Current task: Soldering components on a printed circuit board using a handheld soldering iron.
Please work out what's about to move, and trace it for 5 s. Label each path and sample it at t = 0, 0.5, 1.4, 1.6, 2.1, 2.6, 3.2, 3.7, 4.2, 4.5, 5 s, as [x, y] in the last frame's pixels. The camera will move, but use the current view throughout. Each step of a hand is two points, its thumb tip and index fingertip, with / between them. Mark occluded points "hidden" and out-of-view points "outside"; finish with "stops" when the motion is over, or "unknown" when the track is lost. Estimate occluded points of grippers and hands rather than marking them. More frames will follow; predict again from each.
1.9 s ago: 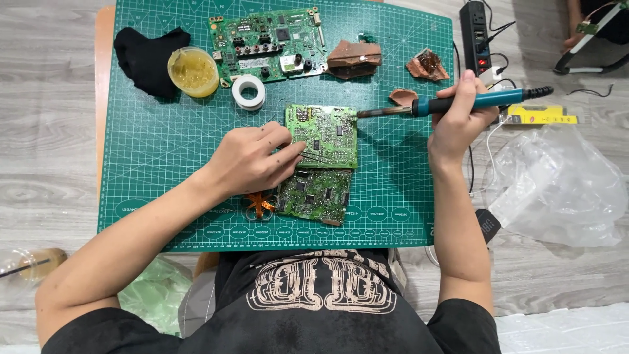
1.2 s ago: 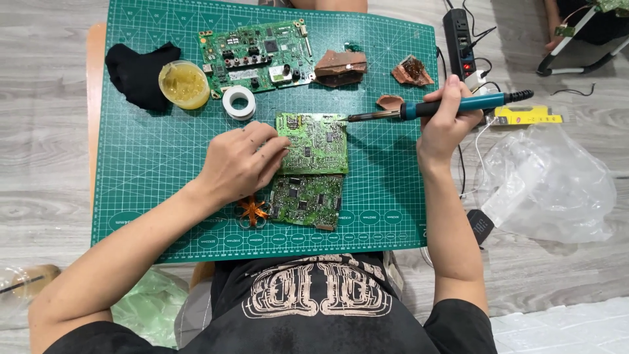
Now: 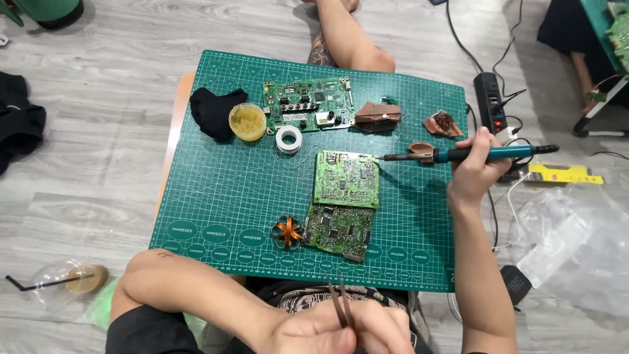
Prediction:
teal and black soldering iron: [464, 154] [469, 153] [467, 150] [469, 150] [459, 153] [458, 150] [426, 152] [424, 153] [423, 153] [423, 154] [429, 153]
metal tweezers: [344, 313] [346, 315] [348, 294] [347, 311] [304, 165] [289, 139] [289, 150] [300, 154] stops
left hand: [347, 333]/outside [352, 338]/[419, 335] [357, 322]/[419, 298] [350, 341]/[423, 336] [308, 154]/[350, 112] [317, 158]/[315, 149] [300, 154]/[297, 142] [304, 157]/[303, 144] [304, 157]/[303, 144] stops
right hand: [486, 131]/[466, 146] [497, 130]/[480, 142] [491, 127]/[471, 145] [493, 126]/[479, 136] [483, 130]/[465, 141] [484, 128]/[463, 147] [432, 131]/[419, 144] [431, 132]/[418, 143] [430, 132]/[417, 144] [429, 132]/[416, 143] [435, 131]/[422, 143]

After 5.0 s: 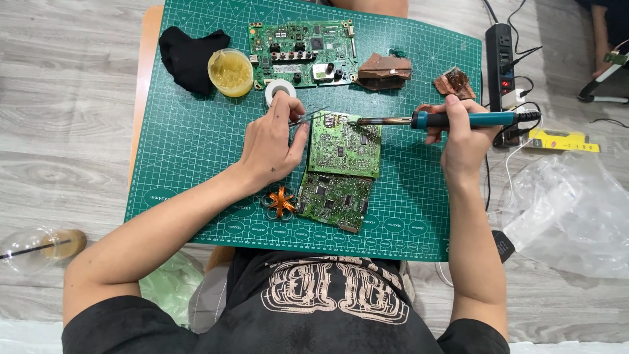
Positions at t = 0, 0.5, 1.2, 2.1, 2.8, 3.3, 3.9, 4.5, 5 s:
teal and black soldering iron: [442, 120] [442, 119] [444, 120] [445, 120] [456, 120] stops
right hand: [452, 94]/[435, 108] [454, 94]/[437, 108] [451, 95]/[436, 108] [455, 94]/[438, 110] [471, 90]/[451, 110] [472, 93]/[450, 110] [471, 93]/[452, 111] [471, 92]/[451, 109] [472, 95]/[456, 112]

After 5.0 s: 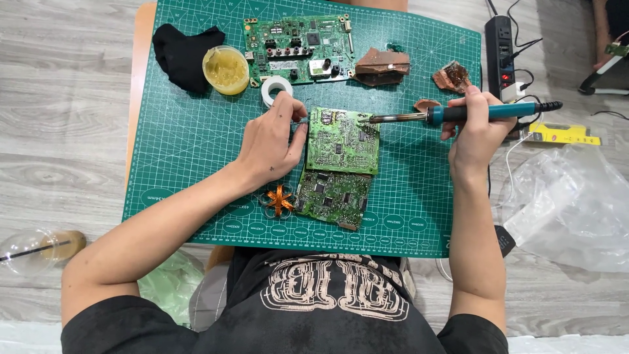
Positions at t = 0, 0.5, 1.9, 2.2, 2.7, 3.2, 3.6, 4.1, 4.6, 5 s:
teal and black soldering iron: [459, 113] [458, 114] [460, 114] [457, 114] [458, 113] [464, 110] [459, 104] [449, 106] [457, 106] [482, 96]
metal tweezers: [298, 122] [299, 122] [299, 121] [299, 122] [299, 121] [299, 120] [299, 121] [309, 133] [312, 131] [313, 128]
left hand: [301, 125]/[301, 111] [301, 126]/[301, 112] [301, 125]/[301, 112] [301, 125]/[301, 111] [301, 125]/[301, 111] [301, 124]/[301, 111] [305, 122]/[311, 119] [315, 130]/[318, 129] stops
right hand: [473, 88]/[457, 106] [471, 89]/[455, 106] [476, 90]/[462, 105] [471, 88]/[459, 104] [472, 88]/[456, 106] [479, 84]/[462, 103] [489, 72]/[455, 95] [474, 72]/[445, 96] [485, 73]/[457, 90] [517, 77]/[487, 81]

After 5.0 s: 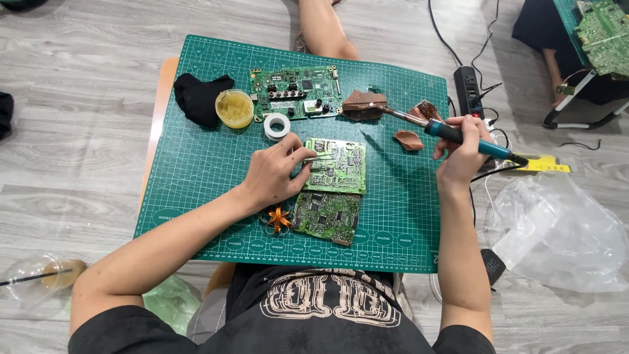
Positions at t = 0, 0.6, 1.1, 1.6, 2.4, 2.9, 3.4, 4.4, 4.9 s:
teal and black soldering iron: [448, 133] [437, 134] [441, 133] [439, 133] [439, 133] [440, 132] [440, 133] [438, 135] [431, 140]
right hand: [473, 117]/[451, 121] [457, 116]/[434, 123] [462, 117]/[440, 122] [459, 116]/[437, 122] [459, 118]/[437, 123] [460, 118]/[439, 122] [461, 118]/[438, 122] [458, 118]/[435, 125] [447, 124]/[427, 128]

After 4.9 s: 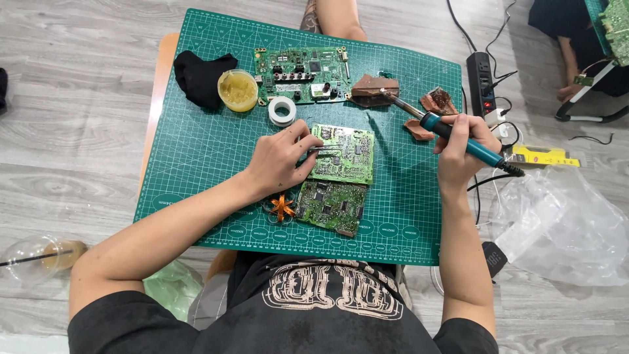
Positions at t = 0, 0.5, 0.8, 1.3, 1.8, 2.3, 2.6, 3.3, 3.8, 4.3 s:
teal and black soldering iron: [444, 131] [419, 146] [417, 146] [422, 146] [431, 145] stops
right hand: [462, 114]/[440, 118] [425, 128]/[415, 134] [425, 129]/[414, 134] [426, 127]/[415, 133] [441, 126]/[425, 130] stops

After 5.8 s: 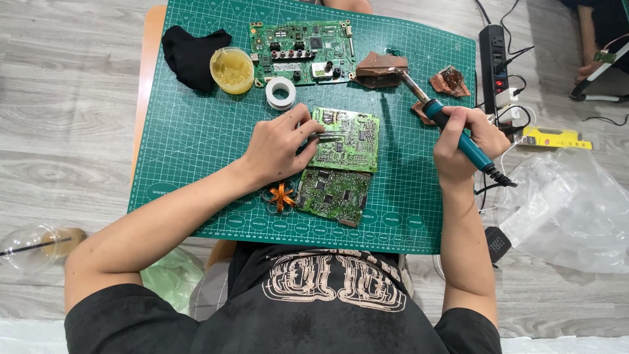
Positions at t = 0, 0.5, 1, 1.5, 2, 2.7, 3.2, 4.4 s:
right hand: [461, 107]/[442, 111] [459, 106]/[439, 110] [458, 106]/[438, 109] [460, 106]/[440, 110] [453, 110]/[442, 111] [466, 108]/[451, 112] [466, 108]/[452, 109] [471, 107]/[457, 109]

